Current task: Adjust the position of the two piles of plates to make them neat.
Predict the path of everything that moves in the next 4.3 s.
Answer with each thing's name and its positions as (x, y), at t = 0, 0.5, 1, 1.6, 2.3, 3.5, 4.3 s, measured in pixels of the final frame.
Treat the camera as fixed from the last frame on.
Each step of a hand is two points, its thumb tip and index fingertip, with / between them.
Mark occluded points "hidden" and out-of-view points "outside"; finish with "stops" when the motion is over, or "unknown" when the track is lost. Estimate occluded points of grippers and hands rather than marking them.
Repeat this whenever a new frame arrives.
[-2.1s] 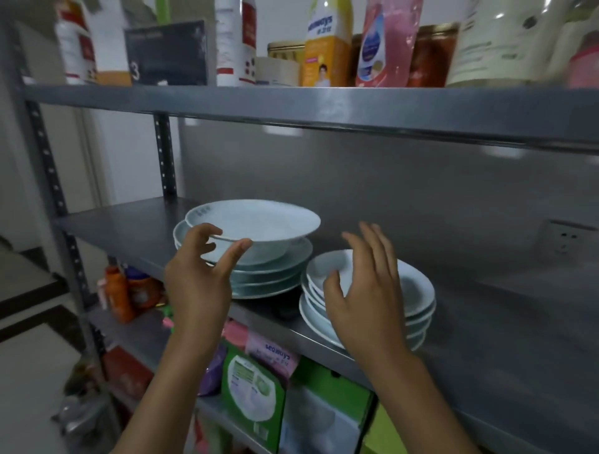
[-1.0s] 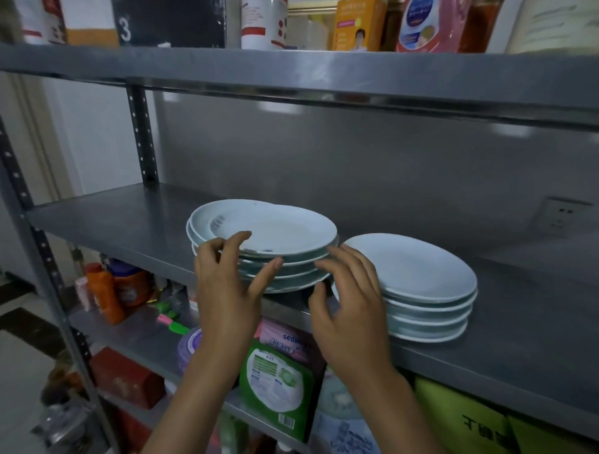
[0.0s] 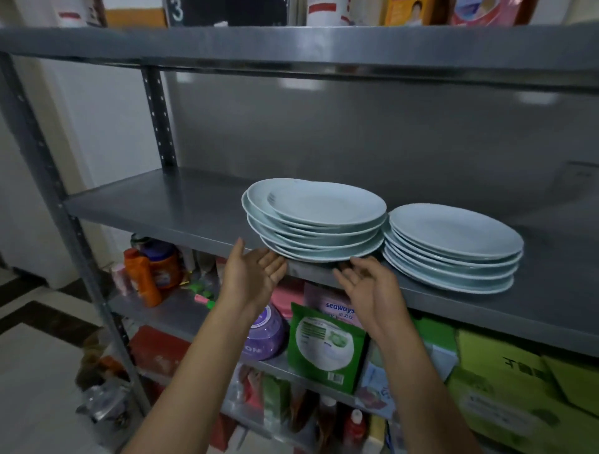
pale blue oval plate: (327, 204) (327, 204) (327, 204) (321, 201) (323, 201) (312, 203) (315, 209)
left hand: (243, 237)/(270, 249) (232, 220)/(269, 239) (227, 214)/(269, 239) (236, 183)/(251, 185) (258, 171)/(264, 171) (264, 178)/(272, 176) (269, 181)/(283, 189)
right hand: (346, 262)/(350, 253) (343, 246)/(342, 236) (344, 238)/(341, 233) (351, 217)/(368, 213) (366, 212)/(378, 206) (358, 204)/(380, 207) (343, 207)/(362, 208)

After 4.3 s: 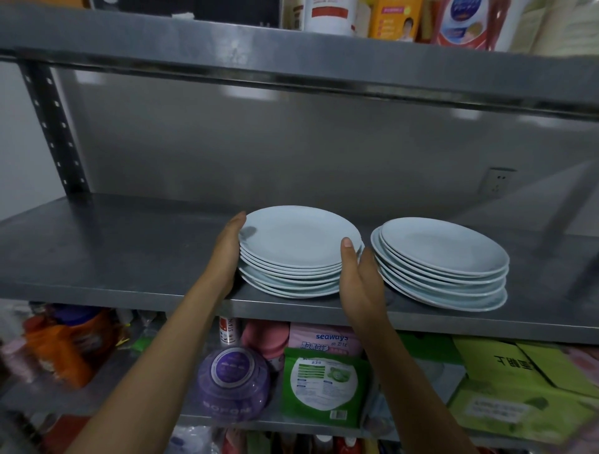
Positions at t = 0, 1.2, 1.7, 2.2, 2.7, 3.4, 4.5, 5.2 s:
pale blue oval plate: (300, 237) (303, 244) (289, 243) stops
stack of large oval plates: (299, 253) (303, 256) (287, 255) stops
left hand: (248, 213)/(261, 218) (264, 210)/(261, 204) (406, 238)/(405, 219) (394, 249)/(410, 248) (385, 239)/(394, 245) (401, 242)/(408, 248) (405, 228)/(402, 231) (399, 234)/(393, 235)
right hand: (349, 239)/(360, 234) (357, 248)/(364, 241) (485, 270)/(461, 268) (533, 277)/(522, 276) (531, 259)/(505, 267) (524, 255)/(503, 261) (492, 248)/(475, 252) (497, 261)/(494, 250)

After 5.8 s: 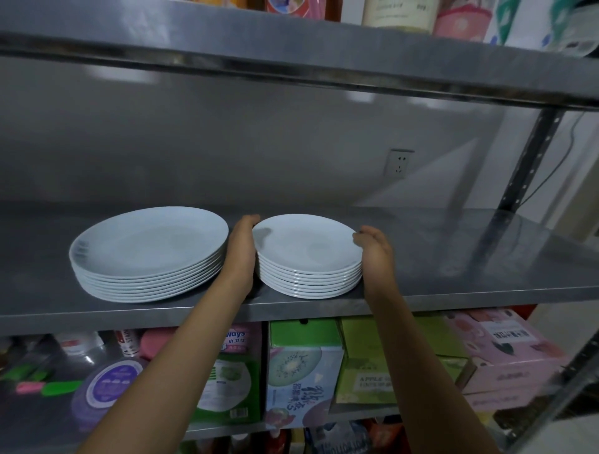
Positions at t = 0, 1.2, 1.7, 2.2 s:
pale blue oval plate: (149, 242) (149, 242) (149, 237) (129, 240)
stack of large oval plates: (149, 255) (149, 255) (150, 251) (133, 253)
left hand: (264, 218)/(278, 227) (254, 221)/(258, 203) (198, 241)/(188, 263) (209, 216)/(211, 198)
right hand: (351, 236)/(353, 228) (349, 232)/(359, 215) (244, 240)/(241, 233) (245, 213)/(240, 192)

